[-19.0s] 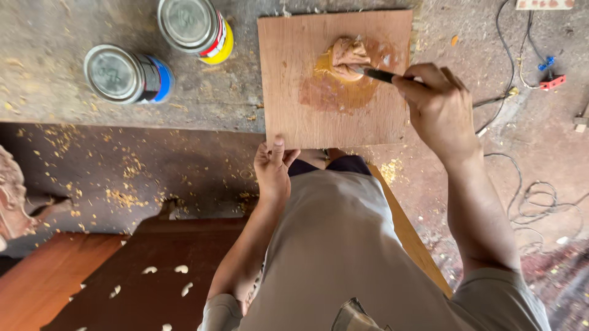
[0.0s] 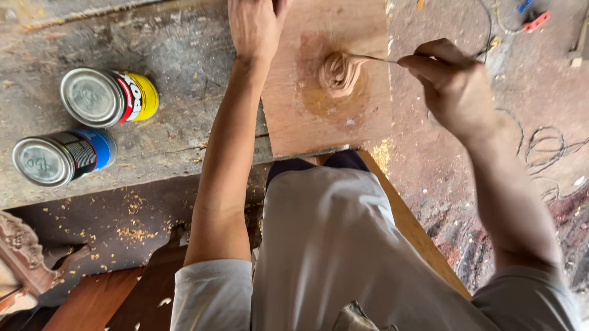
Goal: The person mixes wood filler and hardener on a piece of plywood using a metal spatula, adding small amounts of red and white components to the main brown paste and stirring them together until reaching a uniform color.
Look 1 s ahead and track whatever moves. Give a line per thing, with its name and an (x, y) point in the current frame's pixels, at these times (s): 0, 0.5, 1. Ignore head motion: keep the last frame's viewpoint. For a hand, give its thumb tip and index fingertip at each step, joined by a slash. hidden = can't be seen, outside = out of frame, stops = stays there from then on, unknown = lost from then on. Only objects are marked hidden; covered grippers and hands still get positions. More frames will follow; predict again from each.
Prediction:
metal spatula: (391, 62) (382, 75) (376, 69)
right hand: (419, 64)/(410, 66) (401, 76)/(396, 70) (405, 79)/(386, 67)

